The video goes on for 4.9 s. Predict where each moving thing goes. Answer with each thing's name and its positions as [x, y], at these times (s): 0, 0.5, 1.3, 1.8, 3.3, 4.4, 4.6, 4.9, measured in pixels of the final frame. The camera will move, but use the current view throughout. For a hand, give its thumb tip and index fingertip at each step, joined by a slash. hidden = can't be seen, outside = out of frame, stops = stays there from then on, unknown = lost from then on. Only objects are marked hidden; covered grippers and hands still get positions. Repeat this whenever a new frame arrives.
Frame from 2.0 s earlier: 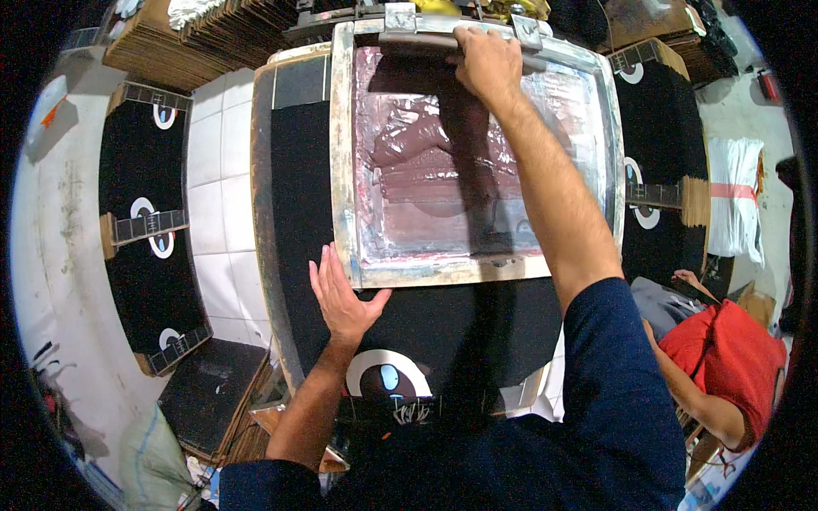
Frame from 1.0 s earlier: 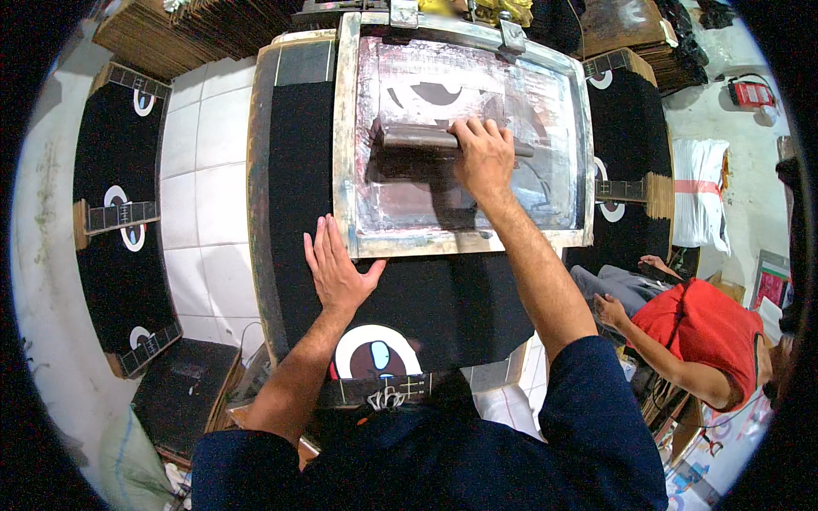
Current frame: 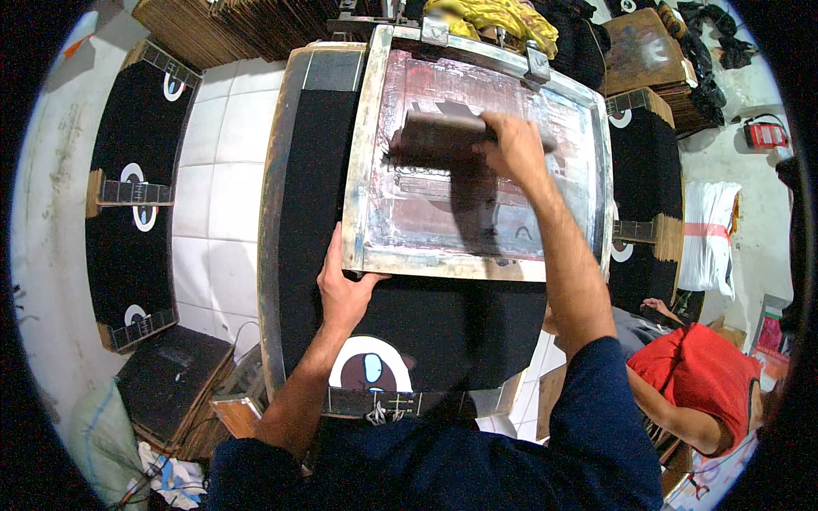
ink-stained squeegee: [473, 135] [462, 142] [477, 60] stops
wooden screen-printing frame: [483, 160] [483, 158] [490, 163] [557, 97] [497, 162] stops
metal prop arm: hidden hidden hidden hidden hidden [589, 283] [603, 305] [497, 295]
left hand: [387, 270]/[340, 224] [379, 273]/[339, 225] [385, 269]/[341, 224] [319, 178]/[249, 81] [317, 229]/[328, 236] [317, 235]/[331, 245] [325, 234]/[340, 241] [312, 235]/[333, 232]
right hand: [479, 145]/[480, 122] [485, 154]/[477, 132] [480, 159]/[494, 137] [633, 67]/[634, 71] [542, 316]/[546, 315] [646, 266]/[631, 259] [655, 273]/[652, 263] [474, 286]/[482, 275]

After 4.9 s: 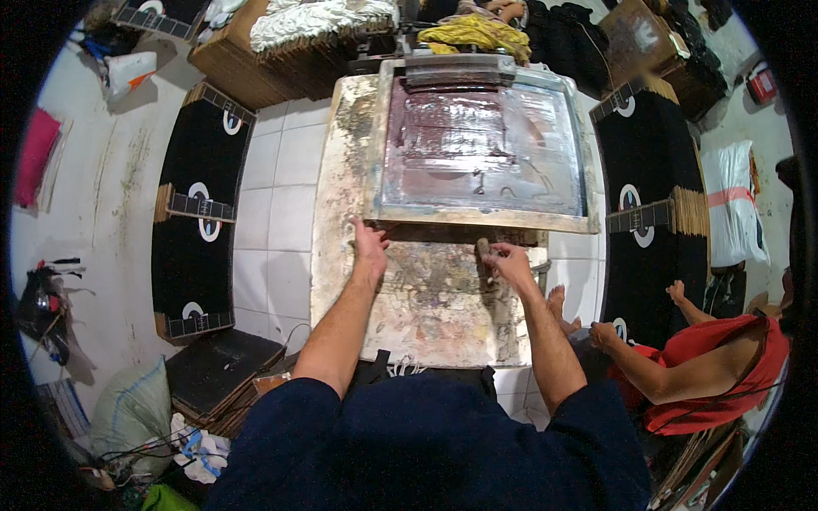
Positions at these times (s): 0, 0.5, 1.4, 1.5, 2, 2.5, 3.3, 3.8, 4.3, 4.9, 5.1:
wooden screen-printing frame: [481, 143] [443, 137] stops
bunch of boards with black shirts: [204, 153] [204, 153] [204, 153] [204, 153] [204, 153] [204, 153] [227, 152] [236, 149] [243, 138] [242, 133] [247, 138]
left hand: [350, 214]/[370, 220] [369, 279]/[369, 260] [247, 236]/[250, 236] [235, 229]/[238, 229] [233, 258]/[239, 264] [195, 212]/[194, 228] [176, 219]/[171, 235] [176, 220]/[171, 236] [178, 222]/[172, 234] [200, 176]/[201, 197] [206, 181]/[208, 194]
right hand: [486, 254]/[494, 246] [448, 289]/[483, 279] [239, 133]/[219, 145] [216, 108]/[197, 123] [204, 106]/[212, 120] [233, 91]/[221, 83] [238, 80]/[230, 80] [255, 71]/[256, 71] [277, 56]/[274, 52] [293, 57]/[290, 54] [298, 56]/[290, 58]

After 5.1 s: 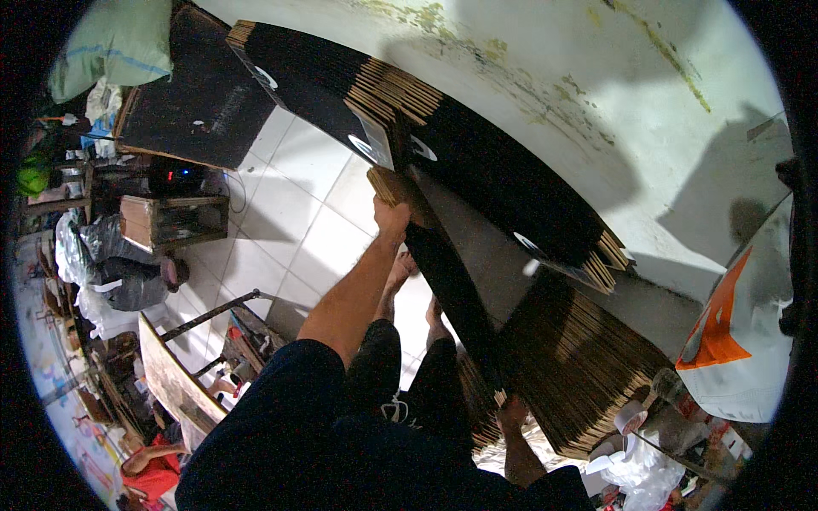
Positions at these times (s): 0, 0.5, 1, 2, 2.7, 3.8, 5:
bunch of boards with black shirts: [447, 287] [431, 290] [386, 236] [299, 278] [291, 279] hidden [258, 323]
left hand: [404, 204]/[386, 192] [342, 216]/[329, 211] [258, 181]/[249, 188] [218, 339]/[223, 349] [309, 388]/[320, 392] [307, 387]/[307, 378] [260, 319]/[270, 315]
right hand: [499, 408]/[513, 398] [520, 397]/[531, 381] [535, 349]/[541, 326] [370, 182]/[355, 173] [205, 177]/[206, 184] [168, 273]/[162, 283] [360, 91]/[367, 89]

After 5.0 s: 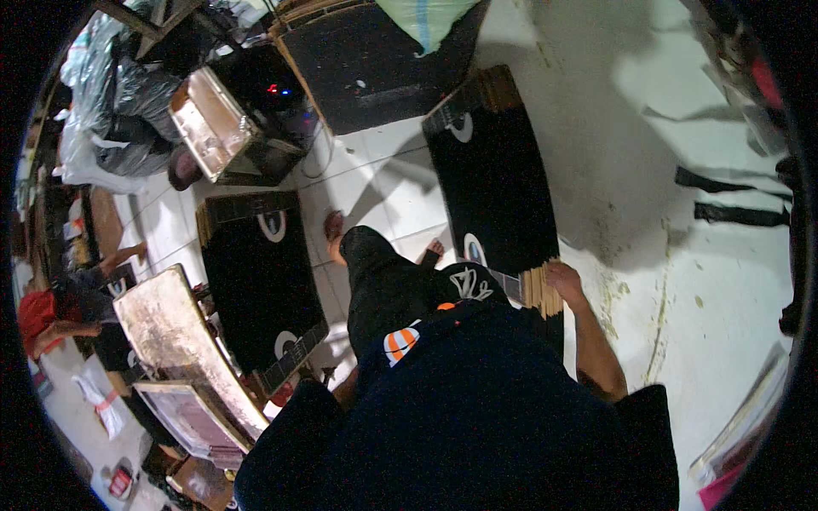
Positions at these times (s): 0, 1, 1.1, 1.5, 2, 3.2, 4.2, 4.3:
bunch of boards with black shirts: [488, 192] [467, 184] [463, 180] [467, 181] [444, 187] [378, 325] [417, 320] [416, 318]
left hand: [324, 335]/[330, 333] [264, 158]/[268, 157] [314, 148]/[320, 144] [440, 144]/[459, 131] [434, 120]/[469, 114] [420, 317]/[429, 322] [462, 384]/[451, 384] [457, 384]/[447, 383]
right hand: [544, 275]/[543, 268] [518, 290]/[523, 293] [509, 287]/[524, 291] [490, 292]/[518, 299] [480, 285]/[492, 280] [333, 401]/[344, 401] [358, 294]/[351, 303] [360, 285]/[351, 293]

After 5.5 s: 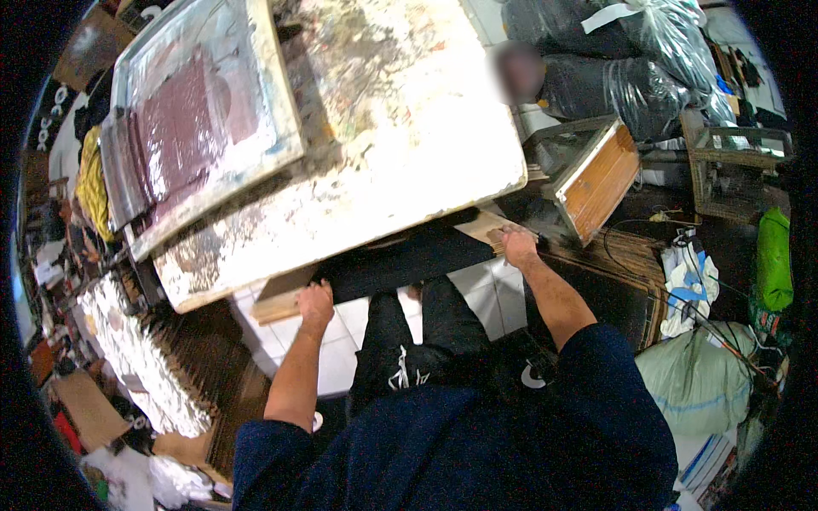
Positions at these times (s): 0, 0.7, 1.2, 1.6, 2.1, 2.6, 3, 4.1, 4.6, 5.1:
bunch of boards with black shirts: [403, 259] [514, 193] [517, 189] [503, 178] [488, 192] [474, 186] [474, 186] [474, 186] [474, 186] hidden
left hand: [323, 302]/[320, 285] [296, 256]/[289, 243] [307, 278]/[297, 266] [293, 271]/[284, 253] [292, 261]/[280, 238] [382, 304]/[339, 276] [407, 276]/[376, 263] [473, 180]/[438, 211] [475, 182]/[440, 211] [422, 156]/[397, 176]
right hand: [501, 243]/[497, 234] [531, 172]/[544, 174] [512, 158]/[518, 169] [500, 157]/[512, 163] [557, 203]/[540, 216] [568, 228]/[564, 233] [564, 237]/[558, 248] [568, 49]/[567, 56] [562, 51]/[561, 56] [489, 5]/[490, 10]

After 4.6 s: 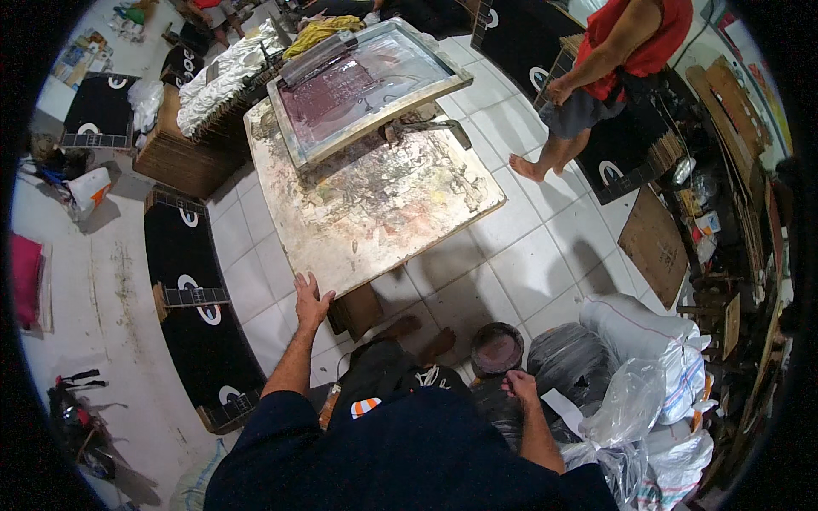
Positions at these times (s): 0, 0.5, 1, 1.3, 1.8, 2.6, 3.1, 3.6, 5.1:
metal prop arm: [428, 126] [428, 126] [428, 126] [428, 126] [428, 126] [428, 126] [428, 126] [428, 126] [422, 143]
small clear squeeze bottle with purple cap: hidden hidden hidden hidden hidden [412, 51] [428, 73] [479, 181] hidden
left hand: [334, 295]/[310, 271] [331, 245]/[321, 235] [316, 204]/[302, 213] [323, 191]/[314, 196] [331, 209]/[306, 219] [361, 188]/[337, 201] [357, 193]/[335, 204] [316, 221]/[304, 223] [291, 187]/[306, 190]
right hand: [508, 372]/[506, 374] [527, 291]/[526, 295] [490, 204]/[489, 211] [445, 202]/[441, 197] [471, 184]/[469, 173] [398, 54]/[404, 56] [422, 80]/[415, 76] [480, 183]/[479, 175] [433, 144]/[422, 132]

